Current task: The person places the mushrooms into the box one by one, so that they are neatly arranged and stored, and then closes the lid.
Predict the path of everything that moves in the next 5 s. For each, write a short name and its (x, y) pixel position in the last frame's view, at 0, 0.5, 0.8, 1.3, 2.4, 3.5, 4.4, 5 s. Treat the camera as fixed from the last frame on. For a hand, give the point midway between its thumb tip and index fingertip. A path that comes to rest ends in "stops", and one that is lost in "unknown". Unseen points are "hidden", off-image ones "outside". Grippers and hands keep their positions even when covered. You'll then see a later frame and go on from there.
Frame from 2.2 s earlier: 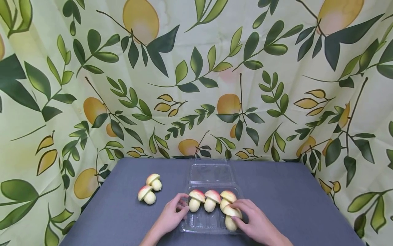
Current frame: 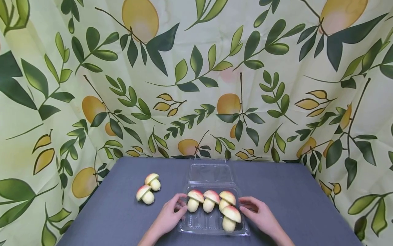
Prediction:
red-capped toy mushroom: (145, 195) (145, 195) (145, 195) (145, 195) (147, 194) (149, 195) (164, 193) (180, 197)
left hand: (189, 204) (185, 200) (178, 197) (164, 190) (147, 188) (150, 188) (169, 186) (185, 192)

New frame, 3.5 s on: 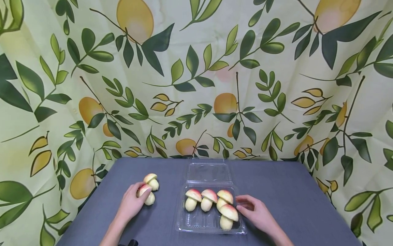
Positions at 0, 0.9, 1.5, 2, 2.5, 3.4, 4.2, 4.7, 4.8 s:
red-capped toy mushroom: (146, 195) (161, 192) (177, 196) (191, 200) (198, 205) (210, 215) stops
left hand: (148, 188) (166, 186) (183, 192) (196, 196) (205, 201) (216, 212) (220, 216) (214, 212) (213, 211)

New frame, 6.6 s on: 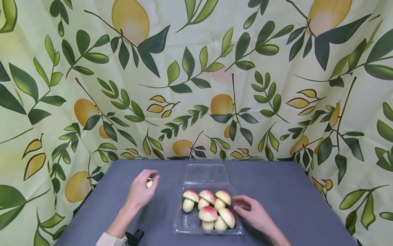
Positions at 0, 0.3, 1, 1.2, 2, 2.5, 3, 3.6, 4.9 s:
red-capped toy mushroom: (149, 182) (149, 182) (149, 183) (149, 183) (154, 184) (161, 185) (166, 187) (175, 192) (189, 212)
left hand: (158, 177) (152, 173) (145, 176) (145, 177) (154, 180) (162, 181) (169, 182) (179, 187) (195, 210)

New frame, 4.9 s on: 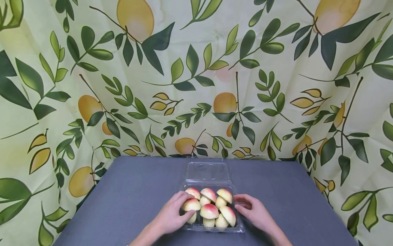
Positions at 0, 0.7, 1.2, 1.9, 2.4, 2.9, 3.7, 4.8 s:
left hand: (196, 207) (197, 213) (193, 203) (185, 186) (183, 177) (184, 174) (184, 173) (183, 163)
right hand: (236, 204) (236, 203) (240, 200) (241, 186) (237, 178) (235, 174) (235, 175) (237, 164)

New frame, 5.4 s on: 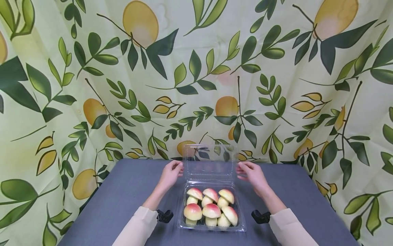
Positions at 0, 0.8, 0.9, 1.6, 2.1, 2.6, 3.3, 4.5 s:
clear plastic box with hinged lid: (211, 189) (211, 195) (211, 196) (211, 204) stops
left hand: (183, 166) (182, 172) (181, 173) (183, 185) (184, 193) (185, 197) (185, 198) (183, 209)
right hand: (241, 165) (243, 173) (243, 175) (244, 187) (243, 196) (241, 201) (244, 210) (243, 220)

